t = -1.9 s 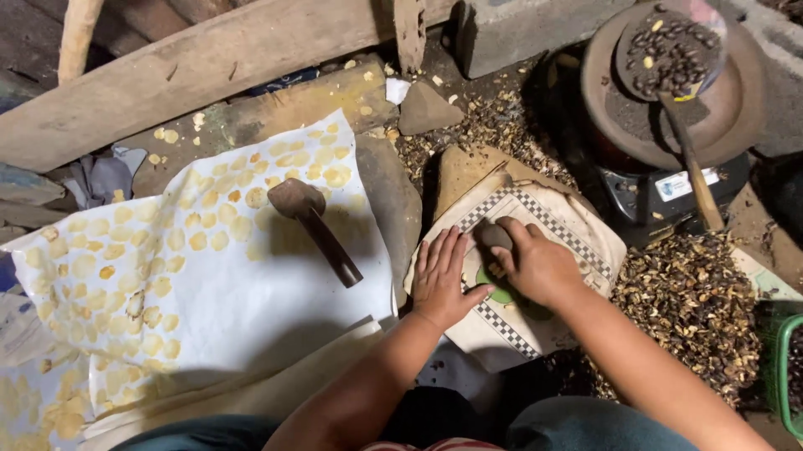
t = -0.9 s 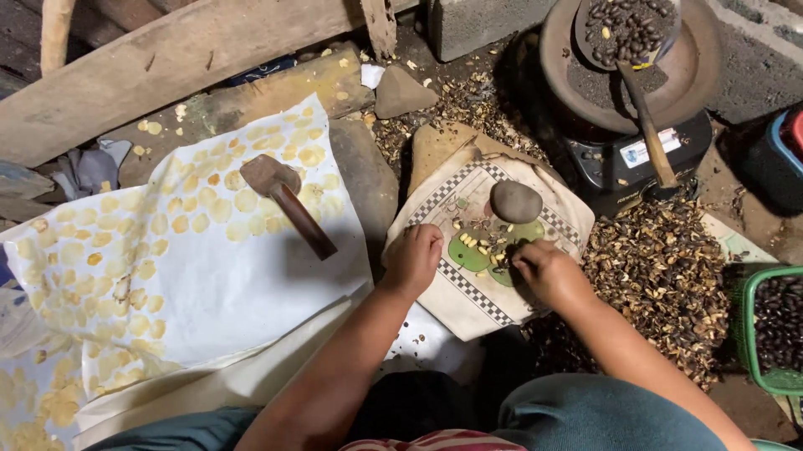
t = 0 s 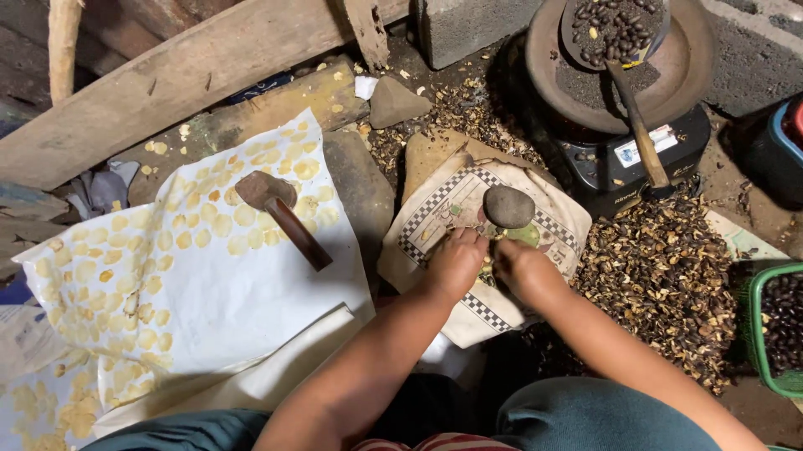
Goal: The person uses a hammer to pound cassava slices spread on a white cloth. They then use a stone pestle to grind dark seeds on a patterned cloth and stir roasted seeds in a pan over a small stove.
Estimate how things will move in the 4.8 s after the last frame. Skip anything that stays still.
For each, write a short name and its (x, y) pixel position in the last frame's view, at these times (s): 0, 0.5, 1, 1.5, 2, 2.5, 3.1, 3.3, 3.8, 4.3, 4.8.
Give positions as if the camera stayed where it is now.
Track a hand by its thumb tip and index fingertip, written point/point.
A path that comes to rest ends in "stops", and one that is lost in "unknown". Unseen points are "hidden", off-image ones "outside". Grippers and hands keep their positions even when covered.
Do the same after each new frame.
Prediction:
metal hammer with brown handle: (282, 217) (282, 217) (282, 217) (282, 217) (282, 217) (282, 217) (282, 217) (282, 217) (282, 217) (280, 204) (272, 204)
handful of pale yellow kernels: (486, 267) (486, 267) (486, 267) (451, 262) (423, 258) (419, 263) (401, 286) (406, 296) outside outside (14, 306)
left hand: (477, 249)/(480, 244) (444, 242)/(441, 252) (446, 279)/(437, 274) (426, 241)/(427, 236) (431, 264)/(430, 253) (418, 239)/(434, 239) (421, 252)/(425, 253) (431, 252)/(440, 256) (124, 223)/(131, 217) (201, 259)/(197, 251) (195, 263)/(184, 257)
right hand: (498, 263)/(500, 257) (505, 243)/(511, 238) (486, 267)/(484, 256) (463, 253)/(459, 240) (484, 229)/(475, 228) (455, 254)/(451, 244) (463, 236)/(462, 225) (446, 261)/(434, 248) (412, 219)/(401, 206) (286, 214)/(306, 200) (280, 213)/(298, 196)

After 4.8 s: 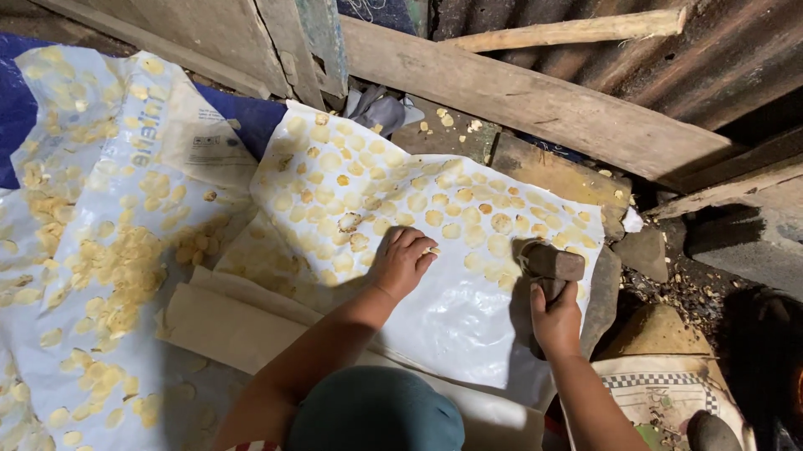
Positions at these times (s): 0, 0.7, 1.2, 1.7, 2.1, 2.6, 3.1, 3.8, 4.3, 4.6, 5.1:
metal hammer with brown handle: (551, 282) (515, 240) (473, 243) (473, 248) (486, 220) (447, 233) (440, 229) (417, 237) (448, 270) (497, 323) (495, 321)
handful of pale yellow kernels: (432, 249) hidden hidden (401, 251) (397, 249) (392, 247) (387, 245) hidden hidden hidden (429, 254)
left hand: (435, 257)/(434, 246) (449, 254)/(442, 248) (411, 257)/(409, 245) (403, 256)/(399, 249) (422, 252)/(423, 244) (391, 256)/(389, 243) (388, 255)/(384, 248) (387, 265)/(370, 229) (403, 261)/(376, 221) (396, 247)/(387, 226) (429, 258)/(423, 256)
right hand: (535, 285)/(557, 285) (499, 262)/(523, 265) (467, 257)/(489, 261) (466, 263)/(487, 265) (471, 243)/(492, 252) (441, 248)/(465, 251) (433, 249)/(457, 251) (415, 249)/(437, 249) (442, 284)/(465, 284) (488, 339)/(510, 336) (487, 331)/(506, 332)

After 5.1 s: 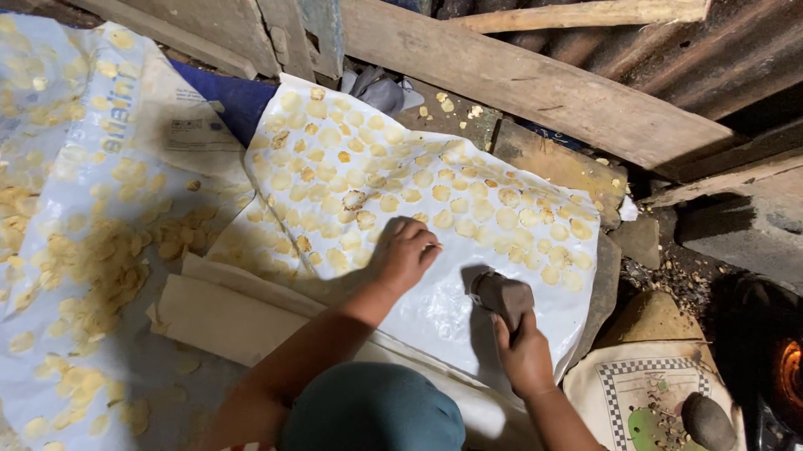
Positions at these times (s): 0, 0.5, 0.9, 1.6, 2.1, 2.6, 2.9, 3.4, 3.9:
metal hammer with brown handle: (507, 312) (488, 262) (504, 247) (534, 228) (475, 242) (485, 230) (441, 252) (439, 231) (411, 231)
handful of pale yellow kernels: (437, 246) hidden hidden hidden hidden hidden hidden hidden (359, 220)
left hand: (438, 249)/(431, 247) (438, 245)/(437, 240) (423, 251)/(428, 240) (436, 250)/(433, 240) (404, 247)/(404, 239) (421, 242)/(422, 225) (389, 245)/(389, 236) (394, 239)/(388, 233) (364, 234)/(366, 226)
right hand: (498, 322)/(515, 322) (485, 275)/(502, 283) (485, 262)/(508, 269) (504, 244)/(519, 250) (462, 251)/(486, 257) (466, 248)/(486, 253) (434, 267)/(457, 263) (426, 246)/(448, 252) (404, 242)/(427, 241)

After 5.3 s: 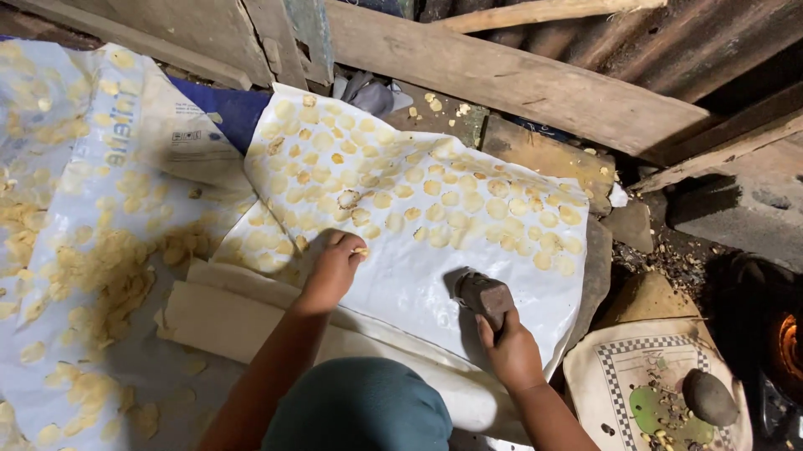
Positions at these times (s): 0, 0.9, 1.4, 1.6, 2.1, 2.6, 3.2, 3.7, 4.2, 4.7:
metal hammer with brown handle: (489, 311) (517, 312) (522, 307) (555, 260) (503, 242) (546, 227) (505, 250) (520, 231) (459, 256) (456, 264)
handful of pale yellow kernels: (360, 251) (443, 220) hidden hidden hidden hidden (420, 237) hidden hidden hidden
left hand: (358, 258)/(361, 248) (437, 228)/(443, 223) (450, 234)/(456, 231) (469, 245)/(475, 232) (439, 234)/(442, 226) (459, 259)/(462, 236) (421, 242)/(422, 237) (436, 263)/(433, 257) (399, 241)/(392, 216) (410, 244)/(396, 213)
right hand: (480, 325)/(502, 320) (507, 329)/(529, 314) (511, 323)/(528, 324) (542, 288)/(550, 297) (490, 262)/(512, 271) (528, 253)/(542, 272) (486, 266)/(509, 271) (499, 254)/(518, 259) (453, 277)/(474, 276) (454, 289)/(475, 286)

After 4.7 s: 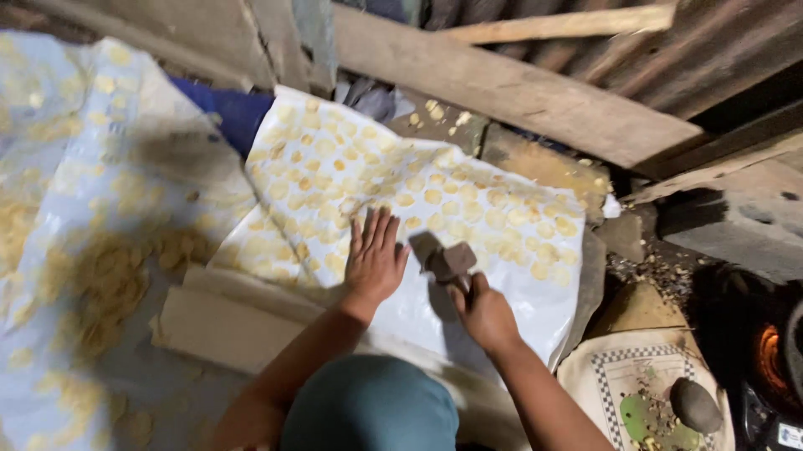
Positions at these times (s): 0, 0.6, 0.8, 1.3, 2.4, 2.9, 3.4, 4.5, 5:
metal hammer with brown handle: (457, 274) (518, 300) (520, 309) (518, 307) (518, 307) (518, 307) (518, 307) (651, 240) (579, 225)
white sheet covered with flat yellow chips: (404, 229) (381, 214) stops
left hand: (411, 253)/(398, 222) (391, 212)/(373, 182) (390, 216)/(375, 181) (439, 360)/(444, 366) (415, 359)/(424, 365) (436, 342)/(445, 353) (478, 282)/(488, 302) (537, 229)/(536, 226) (502, 230)/(506, 218)
right hand: (453, 298)/(474, 296) (503, 313)/(522, 313) (541, 326)/(554, 323) outside (636, 426)/(642, 429) (618, 436)/(626, 440) (499, 325)/(503, 305) (623, 252)/(633, 253) (565, 235)/(583, 246)

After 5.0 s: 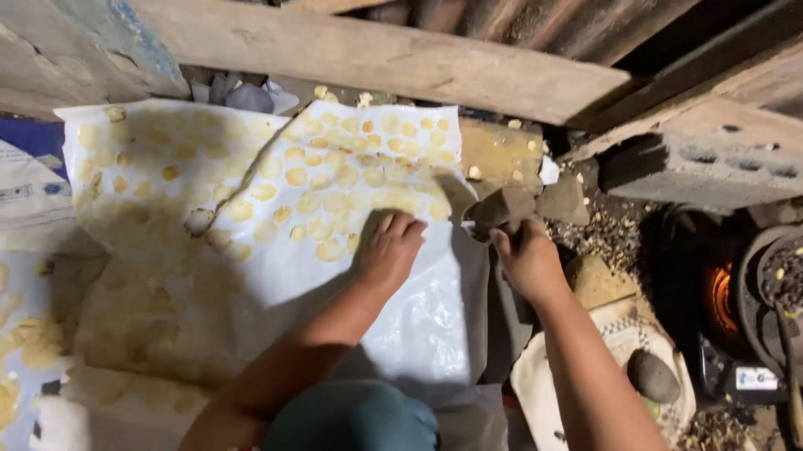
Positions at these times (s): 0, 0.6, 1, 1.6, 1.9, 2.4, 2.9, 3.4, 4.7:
metal hammer with brown handle: (506, 224) (575, 236) (474, 240) (482, 231) (478, 236) (493, 221) (429, 233) (424, 240) (458, 337)
left hand: (422, 244)/(424, 231) (445, 240)/(443, 231) (410, 237)/(408, 237) (420, 235)/(423, 216) (416, 239)/(409, 218) (394, 247)/(396, 244) (385, 286)/(386, 260) (391, 339)/(395, 311) (462, 328)/(471, 310)
right hand: (492, 239)/(515, 244) (539, 250)/(542, 244) (462, 255)/(488, 252) (467, 244)/(492, 242) (459, 253)/(482, 249) (479, 232)/(492, 241) (419, 249)/(444, 243) (416, 250)/(440, 248) outside/(655, 445)

